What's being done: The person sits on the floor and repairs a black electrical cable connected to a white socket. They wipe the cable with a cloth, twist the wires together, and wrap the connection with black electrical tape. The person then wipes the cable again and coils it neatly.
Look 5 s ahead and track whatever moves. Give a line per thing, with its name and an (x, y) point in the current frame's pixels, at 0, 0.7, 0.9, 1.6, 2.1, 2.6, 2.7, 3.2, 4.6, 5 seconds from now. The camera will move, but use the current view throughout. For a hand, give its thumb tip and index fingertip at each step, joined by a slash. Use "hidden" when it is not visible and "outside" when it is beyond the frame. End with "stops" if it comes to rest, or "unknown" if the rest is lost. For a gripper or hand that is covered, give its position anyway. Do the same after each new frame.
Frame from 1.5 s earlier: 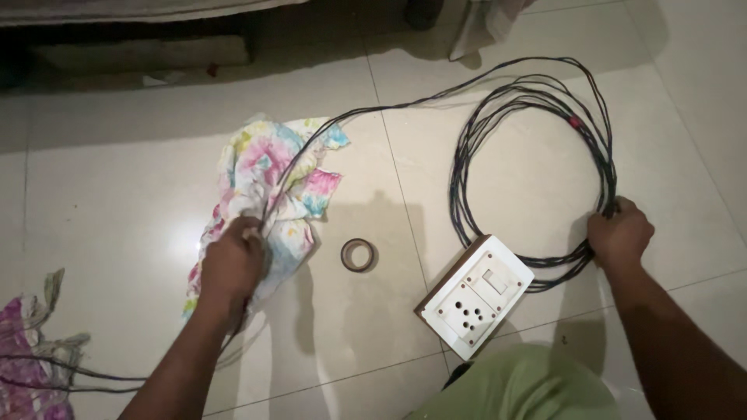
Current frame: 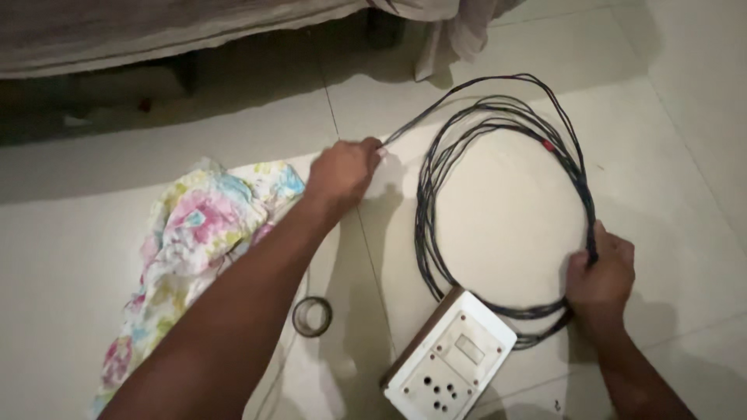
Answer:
black electrical cable: (479, 111) (495, 131) (496, 132) (492, 157) (528, 181) (535, 188) (535, 188) (546, 190) (542, 216) (536, 237)
white socket box: (451, 359) (451, 359) (451, 359) (451, 359) (440, 342) (429, 321) (429, 325) (429, 327) (378, 389) (378, 389)
left hand: (375, 159)/(375, 159) (396, 231)/(400, 217) (396, 260)/(400, 240) (387, 301)/(397, 277) (379, 315)/(389, 281) (353, 316)/(366, 287) (350, 314)/(366, 286) (357, 306)/(371, 285) (448, 329)/(442, 314) (429, 288)/(419, 278)
right hand: (580, 252)/(596, 223) (584, 262)/(601, 233) (584, 263)/(603, 236) (524, 387)/(510, 326) (498, 353)/(500, 314) (482, 346)/(496, 285) (472, 349)/(482, 287) (468, 338)/(490, 286) (509, 382)/(499, 338) (452, 350)/(455, 349)

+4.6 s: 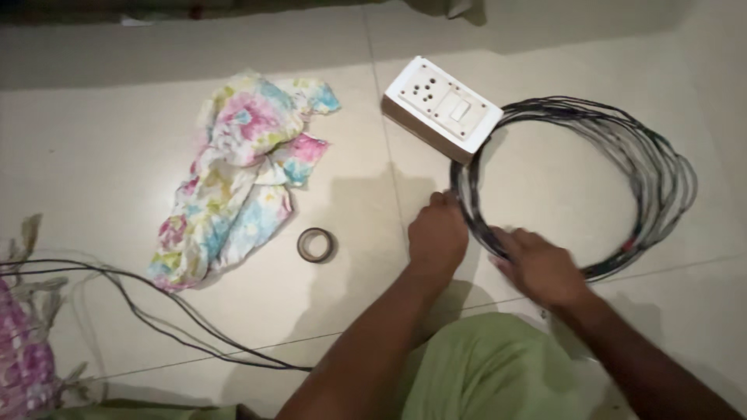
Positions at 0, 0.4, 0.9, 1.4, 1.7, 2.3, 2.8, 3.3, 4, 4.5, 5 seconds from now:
black electrical cable: (560, 111) (551, 131) (459, 282) (474, 110) (487, 100) (505, 103) (501, 102) (513, 103) (428, 122) (453, 106) (487, 117)
white socket box: (441, 108) (441, 108) (460, 40) (594, 88) (645, 134) (631, 254) (630, 279) (566, 294) stops
left hand: (454, 213)/(449, 203) (441, 177)/(432, 170) (429, 159)/(426, 150) (421, 168)/(411, 143) (425, 177)/(416, 159) (420, 181)/(407, 158) (416, 170)/(408, 153) (418, 172)/(407, 149) (411, 169)/(384, 139) (358, 176)/(355, 162) (378, 203)/(376, 170)
right hand: (500, 263)/(497, 228) (455, 233)/(457, 233) (449, 145)/(446, 121) (516, 117)/(531, 110) (563, 117)/(579, 124) (616, 181)/(624, 189) (595, 180)/(629, 186) (442, 149)/(430, 127) (460, 103)/(461, 92) (502, 81)/(515, 75) (552, 105)/(567, 85)

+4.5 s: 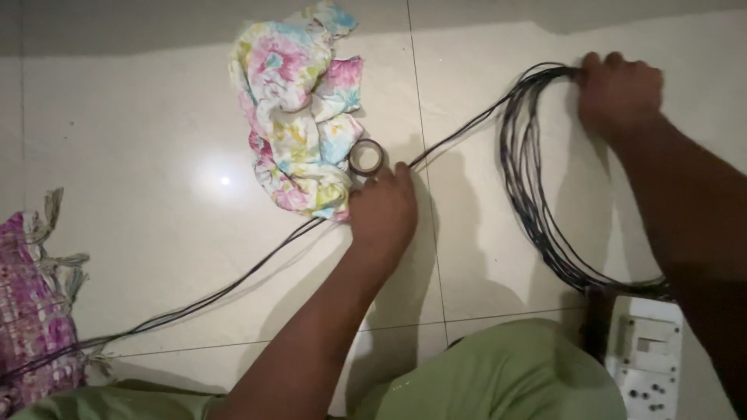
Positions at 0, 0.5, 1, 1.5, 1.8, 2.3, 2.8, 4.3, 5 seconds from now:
black electrical cable: (519, 111) (564, 129) (581, 133) (586, 153) (582, 149) (574, 143) (527, 144) (565, 155) (447, 228)
white socket box: (642, 356) (642, 356) (642, 356) (650, 386) (629, 361) (561, 314) (490, 262) (500, 228) (539, 190)
left hand: (397, 189)/(395, 171) (421, 226)/(421, 187) (424, 234)/(429, 202) (432, 255)/(437, 228) (443, 255)/(447, 231) (428, 257)/(439, 219) (414, 260)/(415, 233) (404, 266)/(404, 245) (380, 299)/(386, 278)
right hand: (581, 80)/(597, 73) (643, 116)/(665, 91) (690, 360)/(671, 306) (670, 390)/(658, 344) (652, 371)/(660, 330) (604, 334)/(623, 310) (527, 303)/(561, 259) (508, 281)/(536, 181) (517, 236)/(583, 156)

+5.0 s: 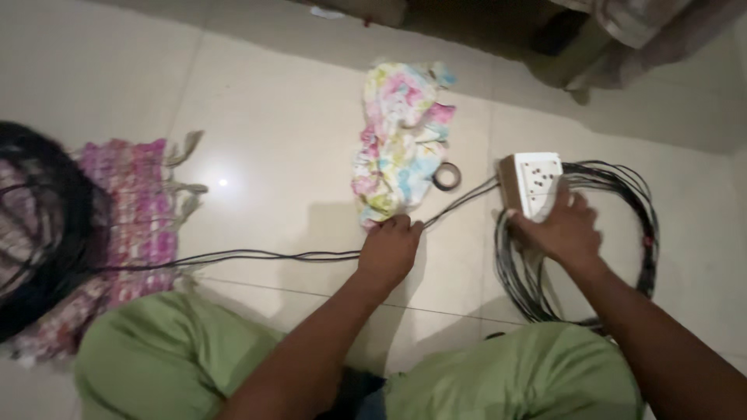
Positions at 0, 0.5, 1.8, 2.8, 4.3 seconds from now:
black electrical cable: (467, 198) (385, 218) (353, 171) (361, 173) (370, 172)
floral cloth: (400, 138) (400, 138) (400, 124) (414, 126) (438, 136)
left hand: (407, 239)/(414, 228) (357, 229)/(365, 227) (339, 175)/(339, 179) (336, 183)/(340, 185) (335, 188)/(339, 190)
right hand: (510, 217)/(561, 175) (387, 175)/(398, 127) (385, 192)/(375, 161) (405, 179)/(397, 158) (422, 181)/(415, 164)

